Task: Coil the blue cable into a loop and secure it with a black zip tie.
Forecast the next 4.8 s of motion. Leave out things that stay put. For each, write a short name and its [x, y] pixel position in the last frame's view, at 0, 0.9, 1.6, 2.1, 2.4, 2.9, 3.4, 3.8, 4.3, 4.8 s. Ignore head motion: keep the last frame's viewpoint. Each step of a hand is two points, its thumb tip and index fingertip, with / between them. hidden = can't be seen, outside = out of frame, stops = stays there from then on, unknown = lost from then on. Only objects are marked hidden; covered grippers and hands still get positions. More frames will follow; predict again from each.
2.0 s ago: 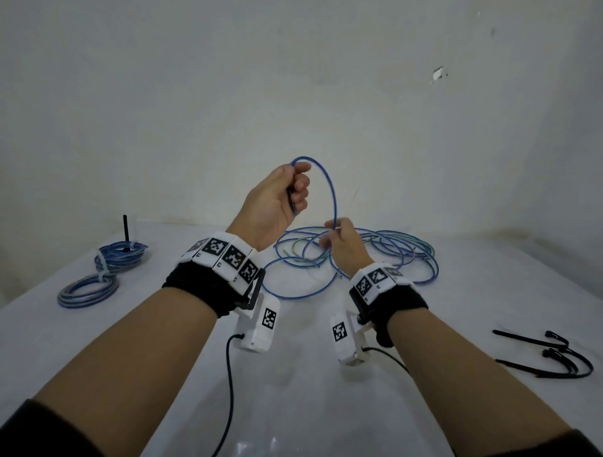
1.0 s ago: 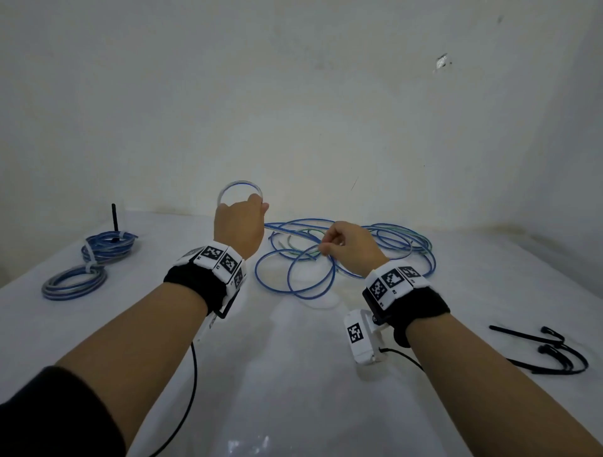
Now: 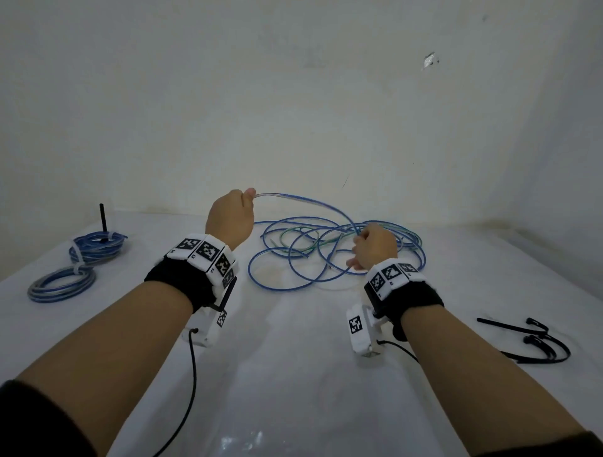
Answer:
blue cable: [306, 200] [294, 206] [279, 201] [261, 191] [254, 186] [247, 191] [278, 219] [287, 217] [273, 188] [259, 197]
left hand: [248, 186]/[246, 208] [270, 209]/[266, 229] [250, 169]/[265, 171] [266, 189]/[268, 191] [268, 205]/[265, 203] [268, 208]/[263, 212] [276, 200]/[282, 227] [278, 189]/[281, 214] [242, 160]/[254, 182] [233, 172]/[242, 190]
right hand: [356, 239]/[356, 245] [322, 227]/[335, 197] [300, 242]/[298, 247] [279, 244]/[271, 238] [276, 234]/[278, 228] [284, 227]/[277, 222] [296, 204]/[291, 206] [314, 200]/[313, 197] [330, 205]/[327, 198] [326, 201]/[320, 212]

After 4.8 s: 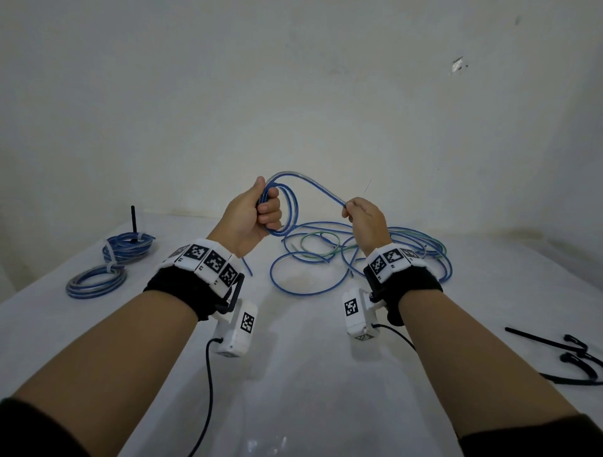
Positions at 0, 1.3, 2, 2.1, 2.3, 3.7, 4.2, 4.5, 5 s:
blue cable: [285, 203] [278, 197] [284, 210] [279, 208] [309, 231] [293, 210] [307, 215] [312, 226] [319, 252]
left hand: [261, 177]/[271, 196] [248, 172]/[261, 187] [306, 223]/[297, 233] [303, 219]/[292, 230] [298, 222]/[290, 242] [290, 190]/[298, 202] [300, 196]/[314, 215] [311, 205]/[322, 224] [312, 211]/[321, 233]
right hand: [351, 207]/[345, 218] [338, 223]/[330, 240] [311, 241]/[311, 236] [315, 245]/[318, 235] [319, 239]/[324, 238] [304, 238]/[298, 235] [310, 224]/[314, 225] [316, 224]/[324, 222] [320, 226]/[318, 221]

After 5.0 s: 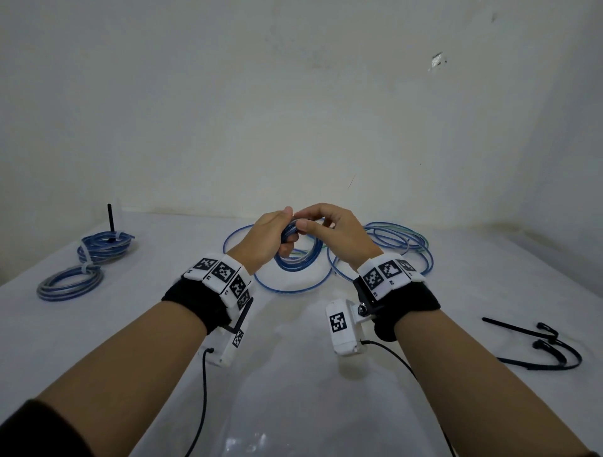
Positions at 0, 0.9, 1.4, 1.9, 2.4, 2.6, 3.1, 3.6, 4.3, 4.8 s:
blue cable: [299, 248] [441, 262] [472, 270] [441, 255] [356, 235] [330, 241] [301, 246] [297, 245] [296, 237] [295, 225]
black zip tie: [529, 332] [525, 331] [524, 331] [494, 244] [394, 214] [363, 210] [323, 209] [317, 206] [307, 222] [300, 214]
left hand: [291, 207]/[300, 228] [431, 229]/[440, 248] [460, 240]/[472, 257] [425, 231]/[440, 245] [343, 210]/[359, 228] [317, 218]/[331, 235] [290, 221]/[293, 229] [289, 217]/[302, 219] [285, 203]/[289, 203] [287, 197]/[292, 195]
right hand: [299, 222]/[297, 216] [448, 225]/[445, 232] [520, 335]/[513, 321] [483, 254]/[486, 254] [378, 225]/[377, 224] [349, 217]/[348, 216] [318, 215]/[313, 218] [315, 208]/[314, 209] [308, 210]/[309, 220] [308, 205]/[307, 215]

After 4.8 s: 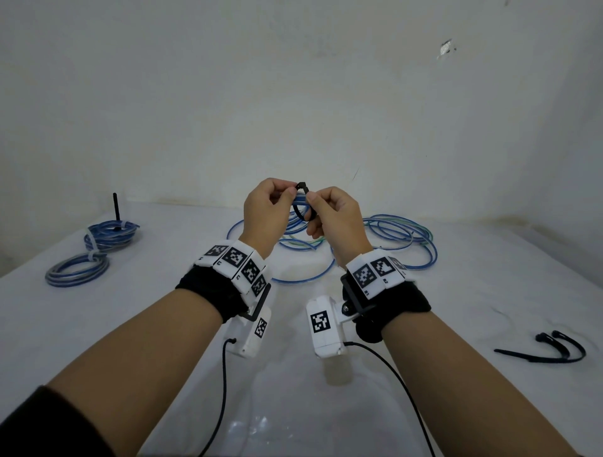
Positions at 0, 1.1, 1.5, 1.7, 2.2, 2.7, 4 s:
blue cable: [298, 215] [301, 215] [305, 216] [308, 230] [309, 237] [311, 244] [303, 243]
black zip tie: [301, 202] [307, 198] [313, 206] [319, 209] [317, 204] [321, 203] [317, 197]
left hand: [289, 186]/[295, 184] [296, 196]/[302, 194] [300, 194]/[305, 193] [302, 202]/[313, 200] [300, 206]/[311, 205] [305, 206]/[316, 209] [299, 208]/[306, 207]
right hand: [310, 194]/[309, 204] [313, 192]/[310, 201] [315, 192]/[313, 193] [325, 191]/[326, 191] [315, 191]/[315, 197] [322, 189]/[322, 196] [315, 192]/[314, 201]

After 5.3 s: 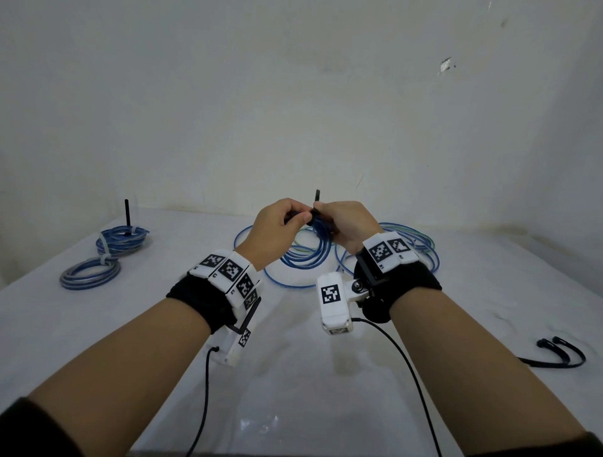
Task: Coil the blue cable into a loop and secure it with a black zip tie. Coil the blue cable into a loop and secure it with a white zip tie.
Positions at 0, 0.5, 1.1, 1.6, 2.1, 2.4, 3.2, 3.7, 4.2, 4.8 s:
blue cable: [307, 245] [304, 233] [275, 217] [201, 229] [142, 241] [129, 249] [151, 257] stops
black zip tie: [316, 208] [304, 201] [271, 185] [205, 191] [153, 216] [140, 225] [163, 232] stops
blue cable: [297, 274] [297, 274] [297, 274] [297, 274] [297, 274] [297, 274] [297, 274] [319, 230] [336, 189] [354, 157]
left hand: [305, 211]/[309, 209] [291, 198]/[297, 198] [279, 198]/[285, 207] [206, 204]/[207, 198] [127, 211]/[129, 210] [122, 211]/[124, 214] [291, 239]/[290, 241] [295, 247]/[295, 261] [308, 211]/[315, 217] [312, 192]/[324, 203]
right hand: [314, 206]/[313, 216] [317, 198]/[307, 215] [281, 216]/[279, 232] [226, 213]/[228, 224] [170, 237]/[174, 237] [155, 246]/[157, 245] [320, 282]/[310, 273] [327, 240]/[328, 235] [340, 196]/[333, 192] [351, 206]/[353, 200]

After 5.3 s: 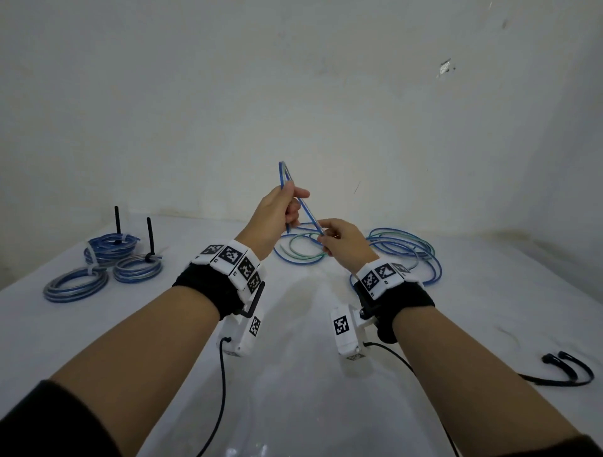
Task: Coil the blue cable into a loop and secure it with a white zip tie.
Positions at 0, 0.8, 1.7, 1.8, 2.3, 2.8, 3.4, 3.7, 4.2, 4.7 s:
blue cable: [301, 203] [296, 222] [303, 219] [303, 219] [304, 211] [307, 177] [304, 199] [292, 183] [276, 203] [316, 227]
left hand: [292, 185]/[308, 195] [304, 224]/[308, 246] [289, 203]/[292, 225] [289, 201]/[285, 225] [290, 203]/[283, 225] [279, 162]/[286, 177] [291, 159]/[304, 177] [312, 188]/[315, 202] [298, 206]/[289, 225] [317, 212]/[312, 238]
right hand: [322, 236]/[316, 225] [309, 238]/[306, 239] [327, 223]/[322, 226] [327, 221]/[321, 224] [342, 207]/[344, 205] [340, 229]/[337, 227] [343, 224]/[333, 225] [320, 224]/[313, 230] [320, 233]/[321, 233] [330, 217]/[325, 226]

